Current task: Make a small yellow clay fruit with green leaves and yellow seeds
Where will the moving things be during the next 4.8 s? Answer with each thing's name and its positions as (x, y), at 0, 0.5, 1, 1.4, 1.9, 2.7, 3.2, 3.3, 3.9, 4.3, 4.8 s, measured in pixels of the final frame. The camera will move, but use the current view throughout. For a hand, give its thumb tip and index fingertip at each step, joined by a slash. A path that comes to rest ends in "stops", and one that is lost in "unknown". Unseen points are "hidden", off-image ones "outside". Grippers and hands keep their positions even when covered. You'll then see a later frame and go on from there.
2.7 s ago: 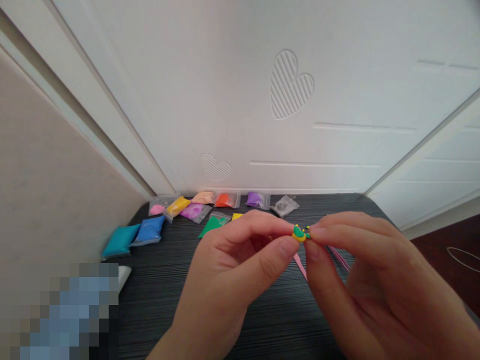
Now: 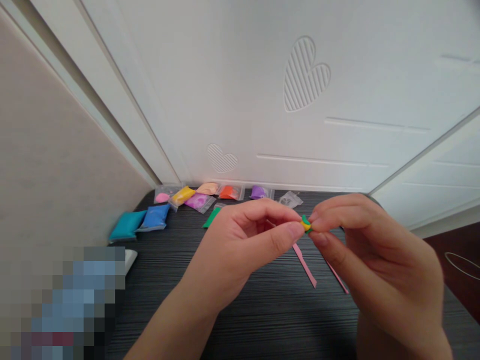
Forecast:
yellow clay fruit with green top: (305, 225) (303, 223) (297, 225) (296, 224) (298, 215) (281, 202) (275, 230) (274, 233) (271, 249) stops
small green clay leaf: (310, 231) hidden hidden hidden (307, 220) (326, 217) (340, 215) (337, 216) (322, 219) (316, 241) (305, 256)
left hand: (299, 230)/(308, 223) (298, 229)/(306, 222) (293, 229)/(301, 223) (294, 228)/(297, 225) (295, 220)/(300, 217) (278, 206)/(282, 206) (277, 241)/(276, 243) (275, 245)/(274, 248) (271, 240)/(271, 243) (285, 235)/(300, 224) (285, 258)/(307, 254)
right hand: (317, 236)/(315, 233) (312, 235)/(311, 227) (310, 235)/(305, 228) (309, 235)/(303, 226) (302, 234)/(310, 221) (322, 230)/(329, 219) (337, 224)/(342, 221) (337, 222)/(339, 220) (325, 229)/(329, 223) (319, 248)/(323, 243) (305, 267)/(314, 259)

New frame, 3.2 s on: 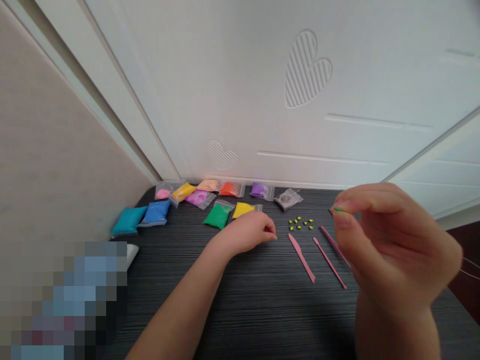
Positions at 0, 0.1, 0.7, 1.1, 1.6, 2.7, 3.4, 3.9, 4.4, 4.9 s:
yellow clay fruit with green top: (275, 225) (274, 229) (270, 245) stops
small green clay leaf: (339, 209) (336, 210) (321, 213) (315, 234) (304, 248) (301, 232) (299, 231) (300, 230) (301, 231) (317, 235)
left hand: (276, 237)/(276, 240) (275, 241)/(274, 244) (270, 236)/(271, 239) (284, 229)/(299, 218) (284, 251)/(306, 246) (287, 236)/(296, 235) (283, 235)/(298, 234) (285, 236)/(300, 235) (281, 237)/(299, 235) (277, 226)/(282, 221)
right hand: (336, 219)/(340, 214) (336, 216)/(338, 214) (324, 223)/(328, 217) (317, 241)/(322, 235) (304, 260)/(313, 251) (310, 244)/(307, 237) (306, 248)/(302, 235) (309, 245)/(308, 235) (307, 246)/(303, 231) (322, 244)/(321, 239)

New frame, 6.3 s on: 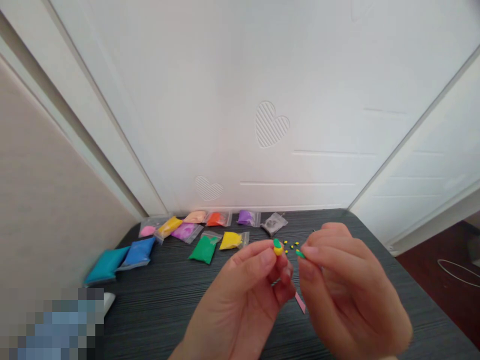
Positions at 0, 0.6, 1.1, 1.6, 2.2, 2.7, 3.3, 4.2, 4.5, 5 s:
small green clay leaf: (300, 254) (287, 254) (282, 252) (279, 250) (278, 249) (276, 249) (278, 251) hidden hidden hidden
right hand: (304, 268)/(307, 258) (282, 268)/(287, 257) (278, 264)/(282, 258) (283, 262)/(275, 256) (275, 260)/(277, 254) (277, 265)/(278, 252) (283, 266)/(279, 256) (282, 260)/(279, 253) (281, 256)/(275, 240) (283, 259)/(273, 245)

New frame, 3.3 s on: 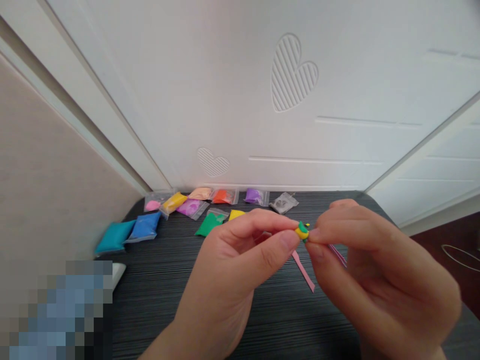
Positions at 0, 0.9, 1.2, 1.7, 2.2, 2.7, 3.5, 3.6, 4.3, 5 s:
yellow clay fruit with green top: (302, 233) (299, 229) (297, 228) (295, 230) (296, 231) (298, 234) (298, 233) (299, 235) (306, 244) (285, 228)
left hand: (296, 237)/(302, 227) (289, 233)/(295, 224) (288, 232)/(294, 223) (294, 230)/(297, 228) (290, 235)/(296, 228) (292, 237)/(299, 229) (290, 236)/(301, 230) (289, 236)/(301, 229) (283, 261)/(317, 245) (287, 232)/(291, 228)
right hand: (311, 258)/(312, 249) (309, 250)/(310, 244) (307, 244)/(306, 227) (309, 248)/(302, 232) (308, 249)/(302, 236) (307, 247)/(304, 240) (307, 250)/(304, 234) (309, 247)/(307, 240) (309, 244)/(306, 235) (317, 240)/(315, 229)

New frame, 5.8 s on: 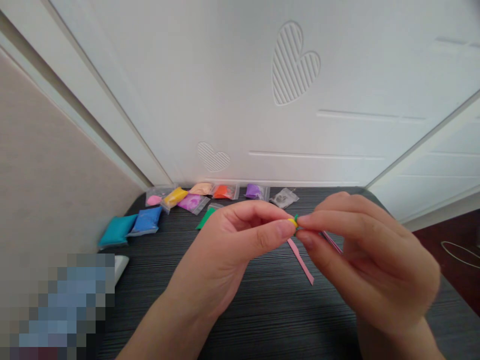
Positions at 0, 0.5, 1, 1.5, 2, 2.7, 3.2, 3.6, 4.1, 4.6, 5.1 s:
yellow clay fruit with green top: (293, 223) (294, 221) (292, 218) (289, 218) (288, 217) (290, 213) (294, 220) (298, 221) (292, 227) stops
small green clay leaf: hidden (299, 227) (295, 226) (290, 226) (288, 225) (292, 221) (297, 228) (302, 229) (295, 234) stops
left hand: (290, 225)/(295, 223) (286, 223)/(292, 217) (285, 226)/(296, 217) (283, 221)/(292, 222) (284, 217)/(290, 221) (288, 216)/(292, 217) (291, 223)/(295, 224) (291, 230)/(294, 212) (284, 238)/(296, 222) (281, 240)/(299, 226) (277, 240)/(293, 226)
right hand: (305, 241)/(300, 225) (301, 230)/(300, 222) (300, 232)/(300, 220) (297, 234)/(297, 214) (294, 235)/(294, 215) (305, 230)/(308, 211) (302, 233)/(302, 218) (308, 231)/(307, 220) (305, 236)/(298, 223) (303, 240)/(296, 224) (301, 241)/(296, 226)

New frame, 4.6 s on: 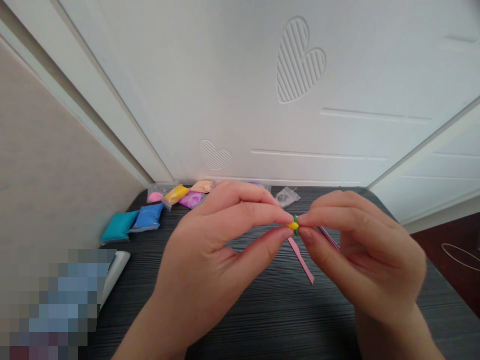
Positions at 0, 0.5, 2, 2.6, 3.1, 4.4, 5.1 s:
left hand: (284, 238)/(302, 224) (279, 238)/(296, 225) (284, 228)/(292, 230) (280, 232)/(291, 225) (283, 238)/(296, 229) (286, 235)/(295, 226) (288, 237)/(297, 225)

